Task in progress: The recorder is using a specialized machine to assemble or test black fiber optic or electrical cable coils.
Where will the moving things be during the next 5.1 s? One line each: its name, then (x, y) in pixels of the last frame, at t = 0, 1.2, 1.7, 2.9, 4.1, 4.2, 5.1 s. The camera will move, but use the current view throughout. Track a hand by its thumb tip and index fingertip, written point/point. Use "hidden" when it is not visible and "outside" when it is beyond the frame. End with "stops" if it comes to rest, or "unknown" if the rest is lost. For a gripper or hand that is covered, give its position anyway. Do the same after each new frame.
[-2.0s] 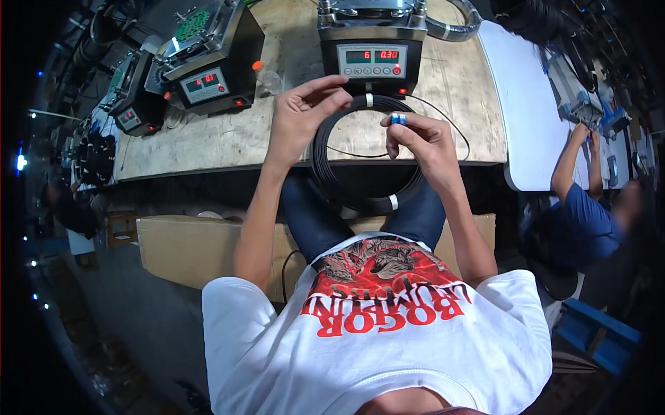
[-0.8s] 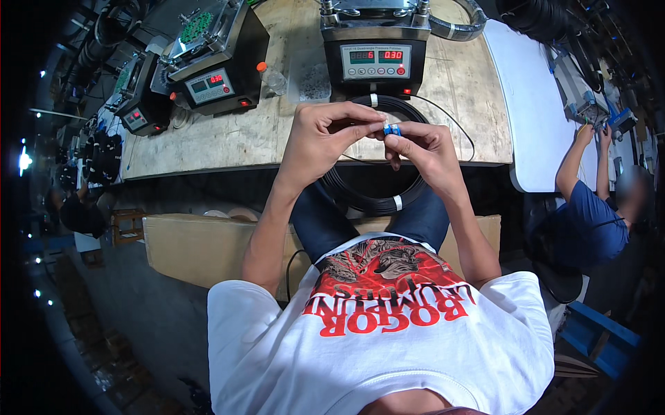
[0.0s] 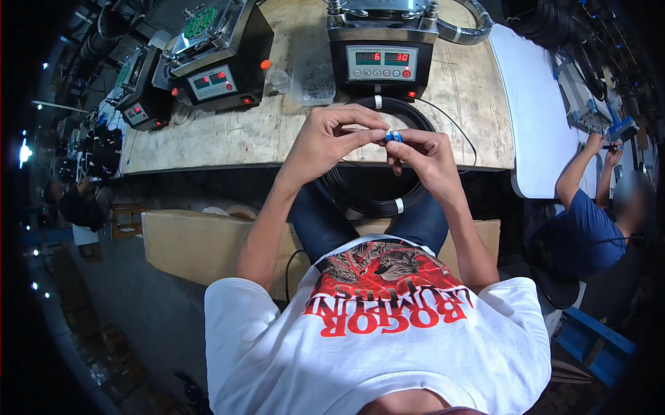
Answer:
left hand: (376, 133)/(384, 124) (321, 95)/(322, 85) (321, 89)/(321, 82) (403, 130)/(407, 119) (399, 130)/(409, 117) (400, 132)/(409, 119) (378, 155)/(383, 156)
right hand: (390, 145)/(382, 143) (416, 134)/(409, 132) (418, 133)/(409, 131) (403, 138)/(395, 137) (403, 133)/(399, 145) (402, 133)/(399, 145) (400, 136)/(408, 136)

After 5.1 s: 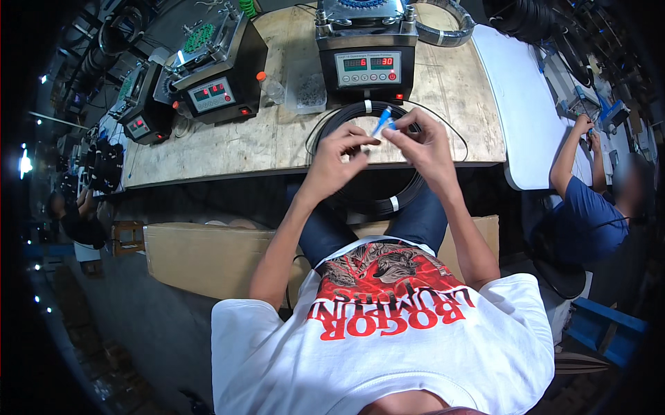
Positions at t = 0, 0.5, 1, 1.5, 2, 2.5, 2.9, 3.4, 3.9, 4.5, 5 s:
black cable coil with blue connectors: (369, 159) (372, 162) (371, 158) (372, 158) (372, 157) (375, 152) (380, 124) (384, 99) (457, 125) (555, 87) (524, 24)
left hand: (369, 153)/(373, 153) (383, 163)/(382, 169) (350, 174)/(343, 175) (359, 191)/(361, 181) (362, 208)/(365, 193) (366, 207)/(364, 186) (373, 150)/(375, 114) (366, 99)/(375, 70) (450, 96)/(472, 72) (552, 63)/(560, 56) (516, 10)/(526, 5)
right hand: (387, 132)/(395, 132) (387, 140)/(383, 131) (402, 181)/(393, 175) (407, 194)/(386, 194) (408, 192)/(388, 193) (407, 208)/(399, 179) (407, 130)/(399, 107) (408, 93)/(406, 68) (492, 119)/(494, 86) (575, 89)/(577, 58) (535, 22)/(535, 3)

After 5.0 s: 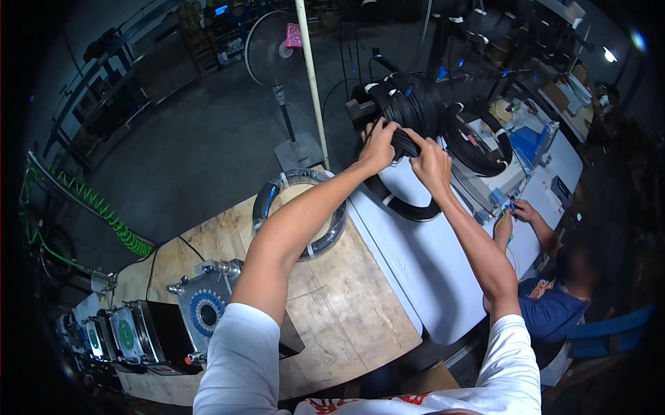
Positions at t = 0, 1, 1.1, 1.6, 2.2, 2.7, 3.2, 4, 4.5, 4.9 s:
black cable coil with blue connectors: (403, 173) (366, 131) (364, 131) (370, 127) (373, 128) (374, 128) (367, 130) stops
left hand: (390, 145)/(400, 128) (351, 101)/(341, 81) (353, 100)/(343, 81) (360, 108)/(354, 93) (358, 112)/(361, 94) (357, 117)/(364, 94) (376, 172)/(373, 167) (191, 396)/(198, 386) (112, 383)/(110, 368) (95, 366)/(99, 362)
right hand: (418, 159)/(410, 129) (380, 104)/(371, 83) (380, 102)/(372, 82) (376, 121)/(380, 98) (373, 130)/(374, 104) (372, 130)/(374, 101) (381, 158)/(379, 136) (218, 336)/(203, 321) (129, 351)/(126, 348) (100, 343)/(98, 340)

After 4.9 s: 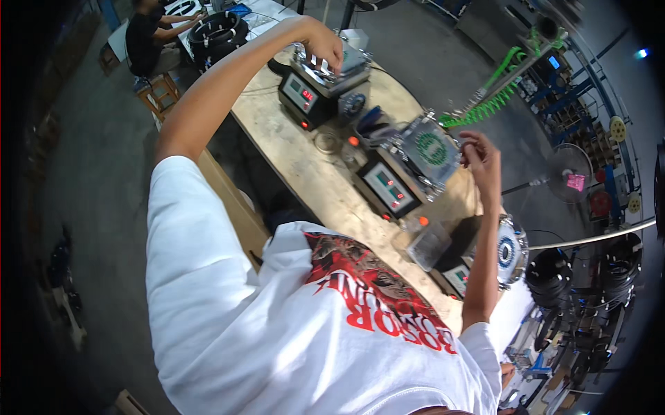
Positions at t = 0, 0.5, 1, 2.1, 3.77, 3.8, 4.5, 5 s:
black cable coil with blue connectors: hidden (293, 53) (301, 65) (252, 30) (277, 109) (278, 110) (313, 78) (314, 84)
left hand: (337, 72)/(334, 75) (295, 61)/(297, 65) (321, 85)/(318, 82) (262, 17)/(265, 18) (267, 94)/(278, 79) (267, 93)/(278, 79) (299, 41)/(309, 45) (298, 50)/(306, 50)
right hand: (466, 146)/(460, 136) (393, 85)/(390, 82) (363, 82)/(361, 80) (313, 48)/(312, 46) (299, 123)/(317, 120) (300, 126)/(317, 123) (351, 89)/(367, 98) (355, 96)/(365, 105)

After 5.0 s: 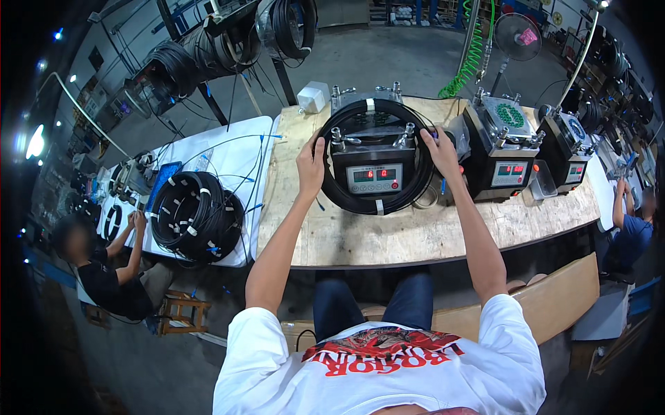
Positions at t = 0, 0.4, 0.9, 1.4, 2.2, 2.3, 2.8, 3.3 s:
left hand: (319, 139)/(319, 133) (293, 179)/(302, 185) (376, 182)/(384, 183) (342, 181)/(344, 179) (385, 189)/(388, 175) (386, 186)/(388, 175) (368, 147)/(371, 138) (382, 140)/(387, 130)
right hand: (426, 131)/(430, 132) (458, 164)/(454, 161) (408, 198)/(401, 182) (410, 196)/(404, 186) (414, 181)/(406, 171) (417, 174)/(409, 162) (405, 146)/(405, 132) (391, 144)/(386, 141)

